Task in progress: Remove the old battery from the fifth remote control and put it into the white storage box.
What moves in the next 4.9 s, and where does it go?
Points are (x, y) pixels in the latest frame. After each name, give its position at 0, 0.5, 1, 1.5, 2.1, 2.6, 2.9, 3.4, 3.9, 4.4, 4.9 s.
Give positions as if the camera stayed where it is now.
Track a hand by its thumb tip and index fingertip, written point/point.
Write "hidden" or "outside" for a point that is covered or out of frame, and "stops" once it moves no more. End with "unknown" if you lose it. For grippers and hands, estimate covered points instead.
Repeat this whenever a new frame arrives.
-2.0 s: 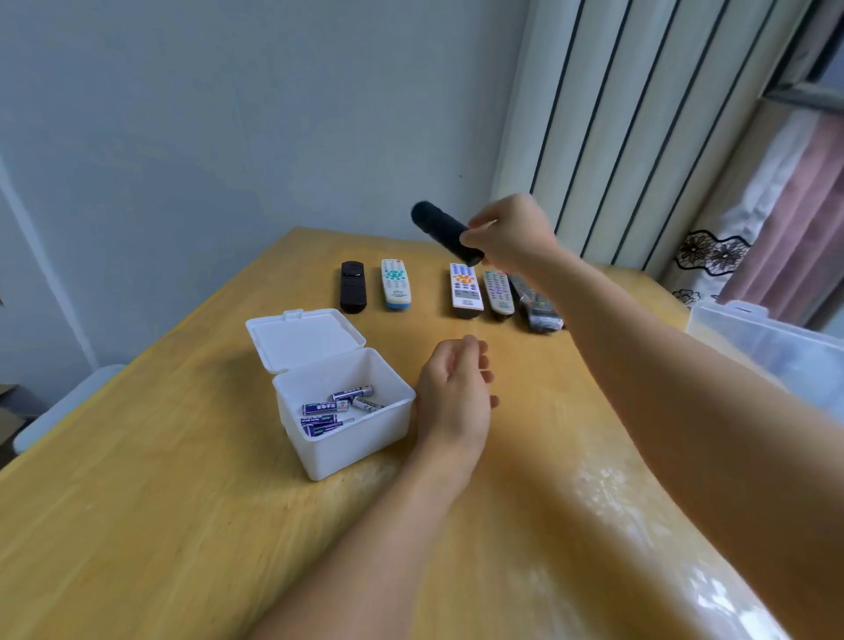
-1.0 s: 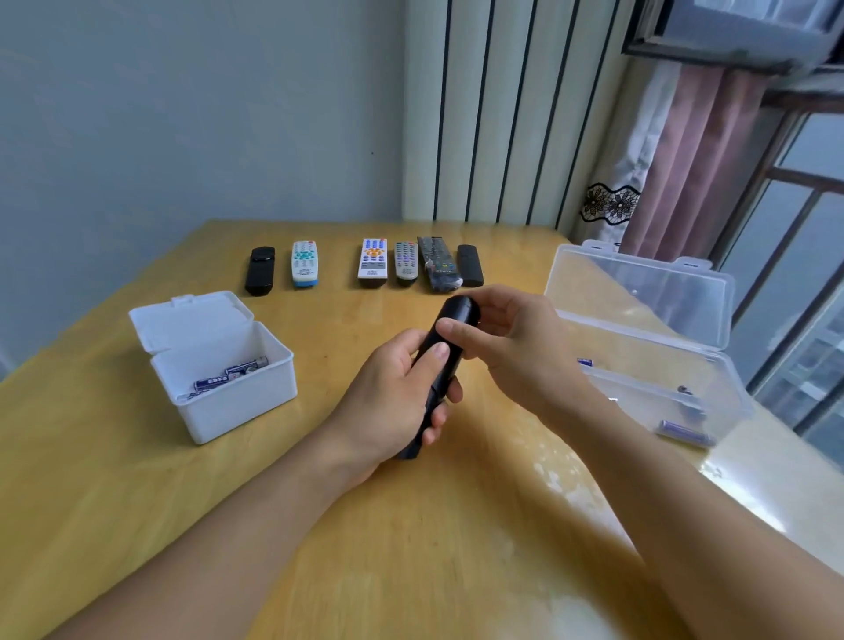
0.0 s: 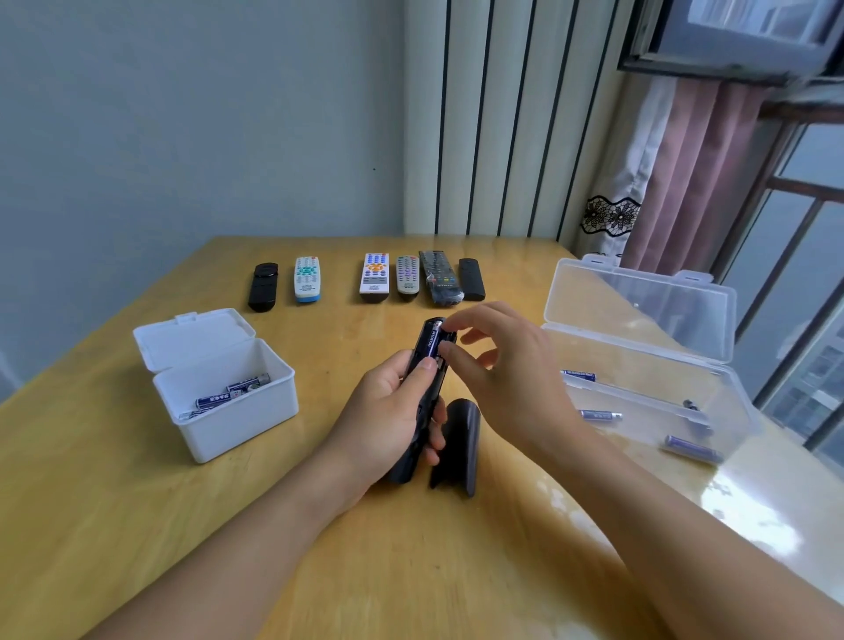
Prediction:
black remote control: (422, 399) (425, 388) (416, 380) (415, 391) (399, 385) (373, 400) (392, 390) (408, 400) (408, 406) stops
purple battery: (433, 339) (434, 346) (429, 335) (432, 341) (427, 312) hidden hidden hidden hidden hidden hidden
purple battery: hidden hidden hidden hidden (410, 335) (411, 337) (412, 339) (432, 359) (439, 367) (439, 359) (435, 374)
left hand: (434, 357)/(452, 368) (437, 356)/(446, 385) (429, 348)/(438, 383) (427, 352)/(435, 380) (403, 345)/(415, 369) (369, 361)/(387, 374) (386, 350)/(418, 367) (410, 363)/(437, 384) (419, 367)/(439, 396) (429, 368)/(446, 385) (424, 369)/(441, 393)
right hand: (442, 341)/(439, 324) (453, 325)/(436, 330) (441, 317)/(429, 315) (438, 322)/(443, 330) (433, 298)/(439, 295) (299, 297)/(304, 297) (421, 361)/(425, 317) (426, 370)/(431, 335) (428, 376)/(442, 357) (426, 373)/(434, 355) (435, 382)/(419, 378)

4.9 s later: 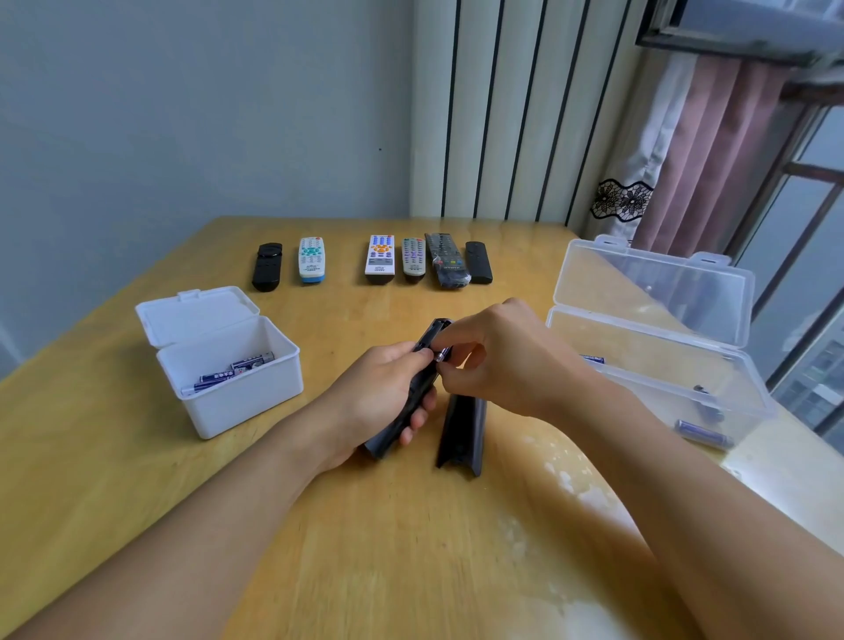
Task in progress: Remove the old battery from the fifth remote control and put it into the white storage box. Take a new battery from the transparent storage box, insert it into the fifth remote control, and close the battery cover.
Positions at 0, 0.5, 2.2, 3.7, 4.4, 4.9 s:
black remote control: (414, 388) (416, 387) (390, 375) (452, 379) stops
left hand: (431, 349)/(448, 374) (433, 350)/(452, 372) (393, 350)/(409, 360) (473, 341)/(487, 350) stops
right hand: (443, 362)/(426, 358) (445, 356)/(432, 356) (294, 278)/(293, 304) (600, 381)/(601, 383) (568, 385)/(567, 369) (601, 379)/(586, 367)

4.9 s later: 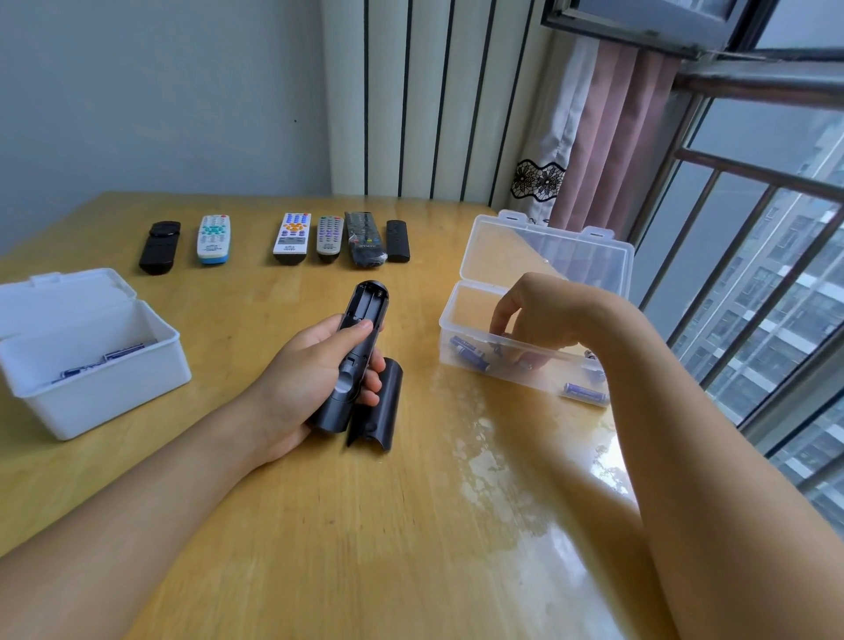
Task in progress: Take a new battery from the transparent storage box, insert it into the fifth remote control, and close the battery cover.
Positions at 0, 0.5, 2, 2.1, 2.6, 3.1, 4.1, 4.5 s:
black remote control: (352, 358) (324, 332) (346, 353) (345, 353) (343, 352) (341, 355) (321, 341) (332, 355)
purple battery: hidden (380, 301) (373, 293) (371, 296) (361, 302) (356, 309) (327, 286) (341, 296)
purple battery: hidden (375, 331) (381, 349) (379, 349) (379, 344) (379, 343) (359, 338) (354, 309)
left hand: (371, 321)/(388, 331) (380, 324)/(366, 299) (391, 366)/(386, 326) (390, 367)/(387, 331) (387, 364)/(387, 334) (390, 364)/(387, 336) (370, 346)/(361, 321) (362, 316)/(369, 323)
right hand: (502, 350)/(489, 339) (368, 324)/(360, 302) (380, 286)/(384, 268) (378, 285)/(386, 275) (371, 279)/(364, 271) (362, 284)/(369, 268) (354, 372)/(348, 321) (353, 326)/(347, 307)

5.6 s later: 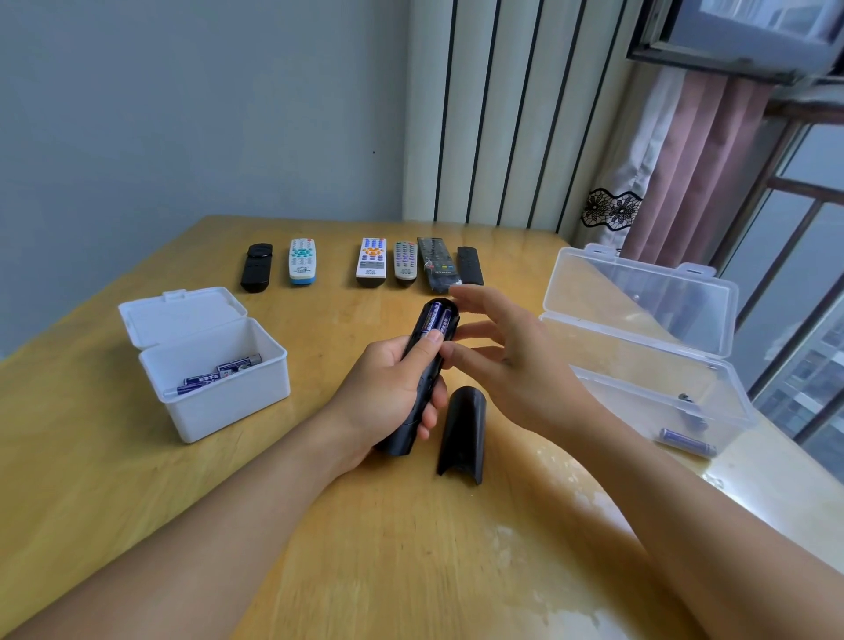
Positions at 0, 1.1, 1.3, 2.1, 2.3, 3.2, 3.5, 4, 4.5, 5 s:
black remote control: (422, 377) (407, 378) (407, 380) (430, 389) (426, 384) (444, 360) (434, 352) (436, 346) (448, 351) (444, 351)
black battery cover: (463, 433) (461, 434) (461, 440) (468, 318) (455, 327) (470, 317) (462, 314) (467, 319) (481, 333) (479, 333)
left hand: (443, 329)/(451, 361) (418, 326)/(435, 357) (420, 328)/(436, 361) (444, 342)/(484, 353) (434, 331)/(477, 349) (461, 373)/(466, 339) (451, 357)/(451, 345) (452, 349)/(451, 369) (459, 361)/(464, 369) (458, 362)/(456, 375)
right hand: (442, 344)/(450, 287) (443, 480)/(440, 374) (461, 499)/(436, 385) (441, 338)/(478, 268) (447, 338)/(465, 279) (462, 332)/(488, 270) (459, 339)/(479, 278) (462, 343)/(482, 289) (476, 351)/(495, 318) (487, 345)/(491, 316)

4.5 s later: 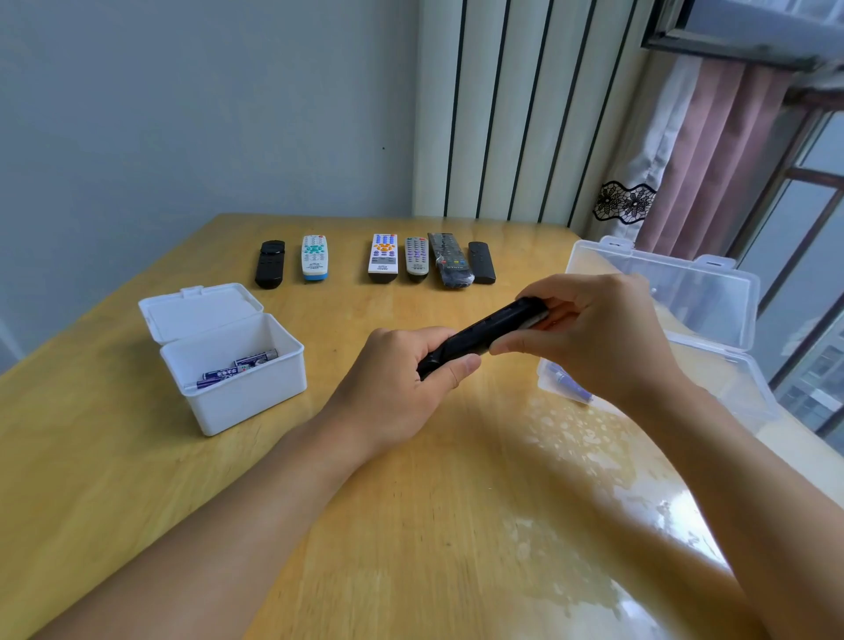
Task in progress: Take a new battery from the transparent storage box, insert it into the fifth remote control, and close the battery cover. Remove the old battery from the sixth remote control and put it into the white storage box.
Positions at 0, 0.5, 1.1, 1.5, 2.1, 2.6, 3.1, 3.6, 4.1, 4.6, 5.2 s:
black remote control: (464, 344) (461, 344) (458, 350) (461, 337) (466, 368) (468, 367) (460, 367) (446, 359) (410, 275) (352, 244) (351, 251)
black battery cover: (498, 326) (496, 326) (495, 331) (494, 309) (495, 329) (492, 332) (479, 331) (462, 324) (438, 248) hidden hidden
left hand: (476, 354)/(480, 362) (475, 355)/(473, 368) (470, 363)/(469, 376) (465, 333)/(483, 334) (461, 350)/(500, 360) (462, 343)/(499, 355) (454, 338)/(486, 345) (444, 330)/(470, 343) (375, 245)/(388, 249) (298, 260)/(313, 263) (326, 276)/(331, 294)
right hand: (493, 344)/(511, 311) (504, 337)/(507, 309) (510, 340)/(511, 315) (509, 314)/(504, 282) (509, 308)/(505, 296) (505, 311)/(502, 295) (487, 307)/(491, 289) (465, 313)/(475, 274) (454, 245)/(447, 230) (363, 260)/(365, 268) (317, 246)/(327, 251)

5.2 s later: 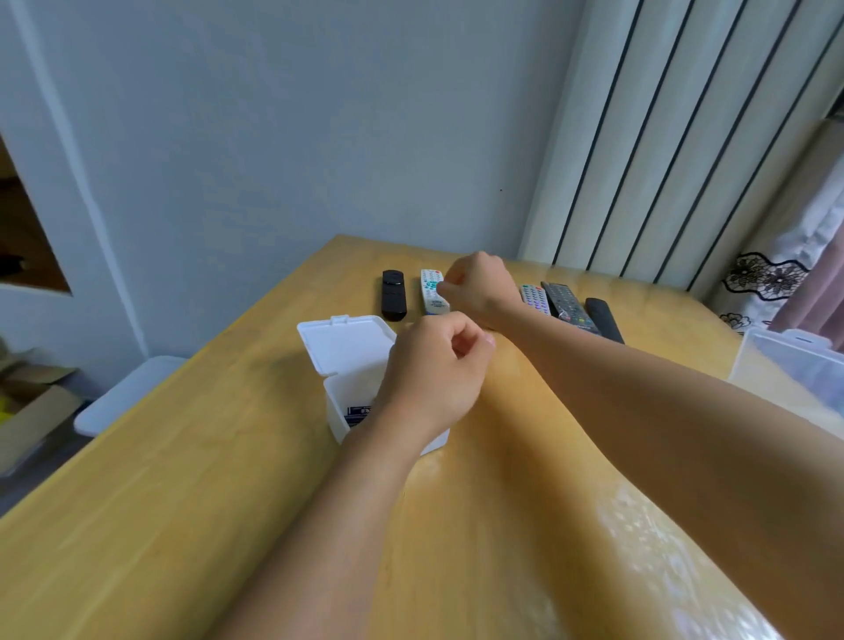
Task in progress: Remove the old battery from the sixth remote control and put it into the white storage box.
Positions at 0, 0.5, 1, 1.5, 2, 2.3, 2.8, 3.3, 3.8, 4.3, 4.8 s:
blue and white remote control: (434, 292) (453, 253) (602, 402) (590, 422) (591, 420) (555, 399) (571, 389) (611, 463) (610, 460) (596, 465) (591, 467)
blue battery cover: hidden hidden (798, 469) (759, 516) (761, 524) (745, 474) (713, 566) stops
left hand: (487, 332)/(487, 350) (485, 326)/(483, 348) (573, 379)/(617, 394) (603, 408)/(612, 415) (612, 412)/(601, 410) (563, 389)/(561, 394) (567, 376)/(565, 373) (650, 440)/(658, 448) (646, 438)/(641, 450) (640, 444)/(626, 461) (634, 428)/(621, 447)
right hand: (446, 286)/(452, 292) (443, 264)/(466, 268) (659, 401)/(655, 420) (621, 437)/(607, 445) (631, 433)/(611, 453) (650, 406)/(612, 422) (638, 414)/(666, 390) (652, 417)/(670, 400) (665, 406)/(645, 395) (656, 394)/(652, 407) (643, 398)/(648, 412)

